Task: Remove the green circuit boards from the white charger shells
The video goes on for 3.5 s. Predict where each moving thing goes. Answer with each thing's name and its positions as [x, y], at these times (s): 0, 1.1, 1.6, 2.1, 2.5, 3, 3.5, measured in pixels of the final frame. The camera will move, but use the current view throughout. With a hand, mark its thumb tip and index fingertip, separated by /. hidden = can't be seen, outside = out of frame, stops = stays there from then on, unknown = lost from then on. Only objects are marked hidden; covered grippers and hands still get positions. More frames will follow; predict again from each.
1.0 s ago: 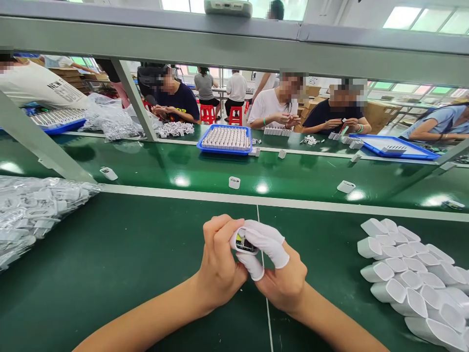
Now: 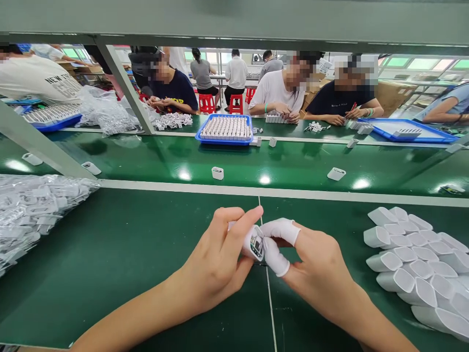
white charger shell with circuit board: [251, 242] [249, 258] [247, 242] [245, 238] [248, 238] [247, 242] [249, 242]
left hand: [242, 239]/[260, 210] [245, 264]/[266, 215] [248, 250]/[258, 203] [247, 243]/[253, 208] [240, 237]/[258, 213] [241, 241]/[260, 226] [244, 243]/[261, 229]
right hand: [269, 238]/[256, 240] [266, 240]/[259, 250] [260, 234]/[250, 234] [254, 239]/[248, 240] [260, 239]/[245, 233] [263, 240]/[248, 244] [259, 236]/[254, 249]

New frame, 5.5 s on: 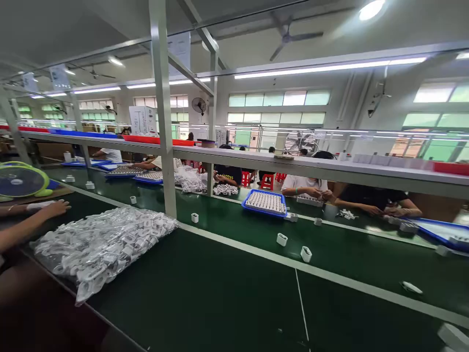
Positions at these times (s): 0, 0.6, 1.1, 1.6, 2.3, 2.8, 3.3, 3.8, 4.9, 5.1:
white charger shell: hidden outside outside [291, 281] [282, 275] [275, 288] [278, 307] [276, 299] [316, 285] [316, 283]
green circuit board: [412, 287] [412, 287] [412, 287] [412, 287] [412, 287] [412, 287] [338, 260] [313, 298] [327, 308] [324, 305]

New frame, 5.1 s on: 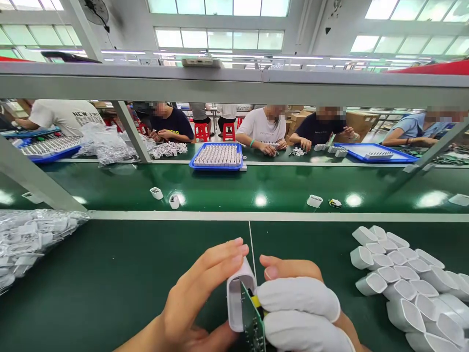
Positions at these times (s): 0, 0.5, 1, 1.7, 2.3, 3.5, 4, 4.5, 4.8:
white charger shell: [240, 295] [240, 296] [236, 287] [238, 264] [232, 265] [231, 273] [232, 271] [233, 267] [235, 260]
green circuit board: [253, 318] [245, 320] [247, 314] [233, 272] [227, 266] [225, 275] [228, 273] [230, 269] [236, 263]
left hand: [239, 306]/[245, 258] [238, 305]/[245, 257] [236, 300]/[245, 252] [235, 267]/[239, 240] [240, 267]/[227, 240] [236, 266]/[226, 252] [232, 270]/[225, 251] [235, 265]/[224, 245] [234, 267]/[229, 241]
right hand: [279, 337]/[264, 289] [247, 337]/[238, 317] outside/[241, 310] [229, 290]/[233, 231] [230, 282]/[230, 248] [230, 283]/[221, 263] [228, 279]/[223, 264] [249, 262]/[244, 262] [248, 257]/[238, 255]

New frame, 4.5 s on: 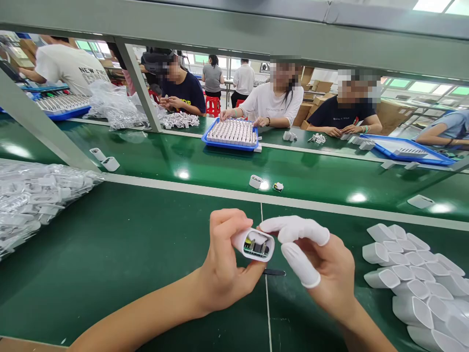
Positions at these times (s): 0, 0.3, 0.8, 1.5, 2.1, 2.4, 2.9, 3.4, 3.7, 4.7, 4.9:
white charger shell: [254, 244] [254, 238] [259, 252] [249, 248] [256, 247] [253, 228] [243, 212] [226, 183] stops
green circuit board: [256, 246] [260, 242] [264, 256] [253, 252] [260, 250] [257, 231] [246, 212] [227, 179] stops
white charger shell: [383, 279] [383, 279] [383, 279] [383, 279] [383, 279] [383, 279] [383, 279] [376, 280] [331, 256] [222, 237] [220, 229]
green circuit board: [278, 186] [278, 186] [278, 186] [278, 186] [278, 186] [278, 186] [278, 186] [278, 186] [278, 186] [201, 185] [246, 195]
left hand: [257, 243]/[255, 221] [255, 244]/[259, 218] [252, 254]/[272, 232] [246, 253]/[264, 238] [247, 253]/[265, 240] [250, 241]/[259, 219] [240, 209]/[249, 200] [253, 224]/[261, 217] [245, 262]/[257, 242] [227, 249]/[226, 228] [228, 242]/[230, 219]
right hand: [278, 243]/[278, 243] [273, 237]/[263, 234] [276, 244]/[268, 252] [276, 248]/[284, 266] [281, 248]/[289, 255] [263, 233]/[267, 245] unknown

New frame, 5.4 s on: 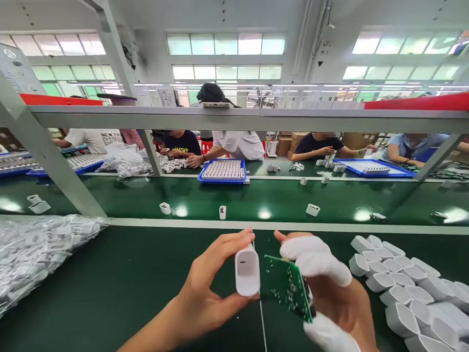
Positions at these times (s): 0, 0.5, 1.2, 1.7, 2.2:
white charger shell: [247, 271] [247, 278] [242, 276] [241, 267] [249, 251]
green circuit board: hidden [252, 244] [260, 266] [253, 261] [246, 247]
left hand: [254, 287]/[253, 240] [251, 292]/[254, 245] [243, 284]/[252, 243] [246, 273]/[251, 237] [248, 254]/[250, 229]
right hand: [308, 308]/[293, 270] [269, 306]/[264, 271] [251, 307]/[252, 286] [251, 284]/[249, 261] [242, 252]/[241, 226]

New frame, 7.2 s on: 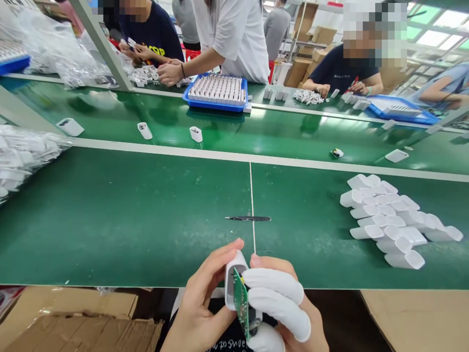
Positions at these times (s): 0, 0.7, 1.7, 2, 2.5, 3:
white charger shell: [235, 280] [239, 277] [255, 268] [250, 267] [247, 272] [242, 276]
green circuit board: [243, 304] [245, 296] [256, 270] [250, 268] [248, 274] [243, 278]
left hand: [242, 293]/[237, 253] [243, 290]/[239, 252] [256, 275]/[254, 252] [254, 274]/[239, 253] [255, 278]/[236, 262] [250, 276]/[228, 268]
right hand: [256, 347]/[246, 295] [253, 329]/[250, 282] [253, 282]/[250, 240] [249, 283]/[256, 254] [251, 286]/[246, 259] [245, 287]/[246, 267]

